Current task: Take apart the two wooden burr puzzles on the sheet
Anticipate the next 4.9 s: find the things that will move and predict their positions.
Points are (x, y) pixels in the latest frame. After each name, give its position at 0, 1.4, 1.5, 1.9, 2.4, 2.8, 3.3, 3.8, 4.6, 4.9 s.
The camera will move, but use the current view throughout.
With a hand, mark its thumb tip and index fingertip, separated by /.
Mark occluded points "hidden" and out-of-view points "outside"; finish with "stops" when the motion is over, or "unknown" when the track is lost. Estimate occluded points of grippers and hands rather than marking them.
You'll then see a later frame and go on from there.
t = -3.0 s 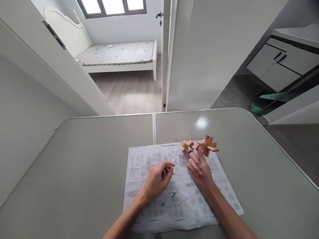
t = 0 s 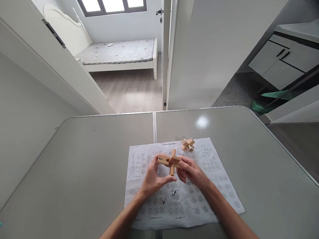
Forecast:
brown slotted wooden slat: (174, 161) (168, 165) (168, 165) (168, 167) (159, 154) (152, 148) (150, 149) (149, 150) (147, 151) (147, 151)
brown notched wooden slat: (165, 160) (166, 158) (166, 157) (168, 154) (173, 148) (171, 149) (168, 152) (167, 154) (166, 165) (166, 165)
brown wooden slat with oval slot: (172, 167) (172, 160) (173, 159) (174, 156) (178, 152) (176, 154) (174, 156) (173, 158) (169, 168) (168, 169)
left hand: (177, 179)/(167, 159) (177, 176)/(169, 163) (177, 175)/(169, 164) (173, 170)/(166, 168) (157, 155)/(157, 156) (150, 150)/(150, 150) (148, 149)/(148, 150) (147, 150)/(147, 150) (160, 157)/(160, 166) (160, 157)/(159, 166)
right hand: (179, 162)/(179, 169) (178, 160)/(179, 168) (178, 160)/(179, 167) (179, 158)/(181, 167) (183, 154)/(186, 163) (182, 155)/(184, 164) (180, 157)/(183, 166) (179, 159)/(182, 167) (175, 174)/(167, 159) (175, 178)/(168, 163)

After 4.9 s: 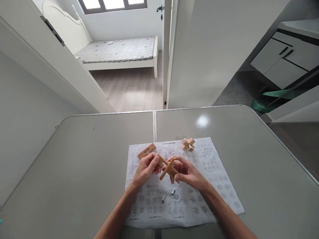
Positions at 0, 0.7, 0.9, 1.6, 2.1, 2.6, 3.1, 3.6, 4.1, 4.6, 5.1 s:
brown notched wooden slat: (165, 165) (165, 162) (165, 162) (165, 160) (164, 159) (164, 159) (160, 167) (161, 171) (160, 173) (132, 150) (137, 153)
brown wooden slat with oval slot: (167, 169) (170, 170) (170, 170) (174, 168) (172, 166) (175, 167) (173, 168) (168, 169) (166, 169) (139, 149) (144, 152)
left hand: (159, 156)/(159, 166) (159, 154)/(157, 164) (158, 154)/(157, 164) (158, 153)/(156, 163) (155, 152)/(156, 161) (153, 151)/(155, 160) (157, 153)/(156, 162) (163, 158)/(164, 162) (164, 159)/(162, 162) (132, 143)/(134, 146) (140, 145)/(140, 149)
right hand: (174, 178)/(167, 162) (173, 172)/(172, 164) (173, 172)/(171, 164) (174, 166)/(175, 163) (175, 164)/(170, 159) (176, 163)/(174, 161) (172, 164)/(173, 166) (168, 166)/(166, 161) (168, 167)/(166, 160) (168, 167)/(165, 161) (168, 167)/(165, 162)

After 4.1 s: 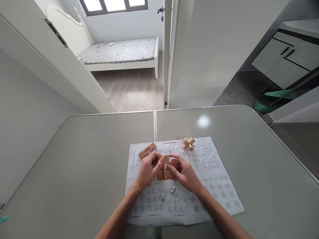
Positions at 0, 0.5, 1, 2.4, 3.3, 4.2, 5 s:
brown notched wooden slat: (160, 171) (133, 149) (137, 152) (134, 154) stops
brown wooden slat with oval slot: (166, 168) (139, 148) (145, 151) stops
pale notched wooden block: (188, 143) (188, 143) (188, 143) (188, 143) (187, 143) (169, 166) (169, 170)
left hand: (164, 158)/(162, 161) (133, 142)/(135, 146) (141, 144)/(140, 148) (136, 145)/(138, 148) (176, 175)/(172, 182) (175, 177)/(171, 157) (173, 185)/(175, 161)
right hand: (168, 166)/(166, 158) (168, 165)/(166, 159) (168, 166)/(165, 161) (170, 164)/(166, 161) (184, 152)/(187, 143) (177, 163)/(173, 161) (169, 174)/(169, 179)

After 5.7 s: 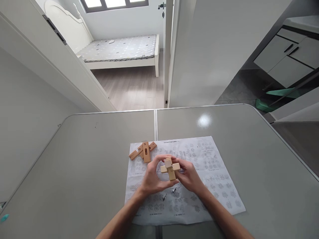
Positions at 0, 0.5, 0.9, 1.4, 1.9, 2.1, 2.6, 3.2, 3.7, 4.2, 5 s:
pale notched wooden block: (171, 173) (171, 171) (171, 171) (169, 164) (168, 164) (168, 164) (170, 165) (170, 164) (184, 157) (182, 162) (186, 163)
pale notched wooden block: (170, 168) (170, 166) (170, 165) (169, 162) (168, 162) (168, 162) (166, 160) (163, 157) (160, 156) (168, 159) (172, 163)
pale C-shaped wooden block: (168, 163) (168, 161) (168, 161) (170, 158) (168, 159) (167, 159) (166, 157) (164, 155) (162, 153) (164, 157) (172, 155)
left hand: (178, 181)/(172, 159) (178, 180)/(171, 159) (178, 178)/(172, 158) (177, 177)/(170, 152) (173, 169)/(171, 155) (174, 170)/(173, 155) (172, 169)/(173, 153) (165, 157)/(172, 153) (161, 155)/(169, 153) (168, 162)/(172, 157) (169, 163)/(172, 161)
right hand: (170, 168)/(168, 169) (171, 168)/(169, 167) (170, 167)/(170, 167) (173, 164)/(176, 165) (174, 165)/(174, 165) (174, 166)/(174, 166) (169, 169)/(169, 158) (171, 168)/(167, 164) (182, 154)/(179, 157) (174, 162)/(174, 165) (179, 162)/(180, 171)

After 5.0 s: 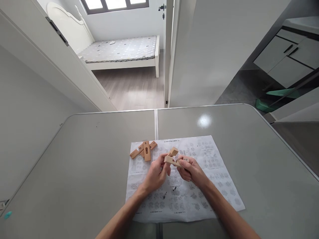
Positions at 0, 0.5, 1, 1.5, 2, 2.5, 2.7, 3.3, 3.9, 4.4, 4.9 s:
pale notched wooden block: (185, 161) (191, 161) (181, 165) (181, 164) (175, 153) (166, 159) (165, 157) (163, 155) stops
pale notched wooden block: (172, 161) (176, 151) (171, 156) (169, 157) (169, 156) (162, 159) (160, 159) (155, 153) stops
pale C-shaped wooden block: (172, 154) (164, 156) (162, 159) (162, 159) (162, 158) (157, 158) (154, 159) (149, 158) stops
left hand: (169, 161)/(172, 159) (165, 161)/(162, 150) (164, 162)/(163, 153) (165, 163)/(163, 152) (171, 171)/(175, 167) (175, 180)/(178, 180) (177, 182)/(180, 182) (176, 178)/(176, 182) (176, 178)/(176, 180) stops
right hand: (179, 160)/(180, 169) (181, 154)/(182, 161) (172, 160)/(177, 165) (170, 162)/(176, 160) (176, 158)/(172, 145) (174, 161)/(167, 153) (175, 159)/(169, 155) (175, 160)/(170, 158) (177, 161)/(173, 161) (178, 163)/(178, 169) (179, 164)/(182, 171)

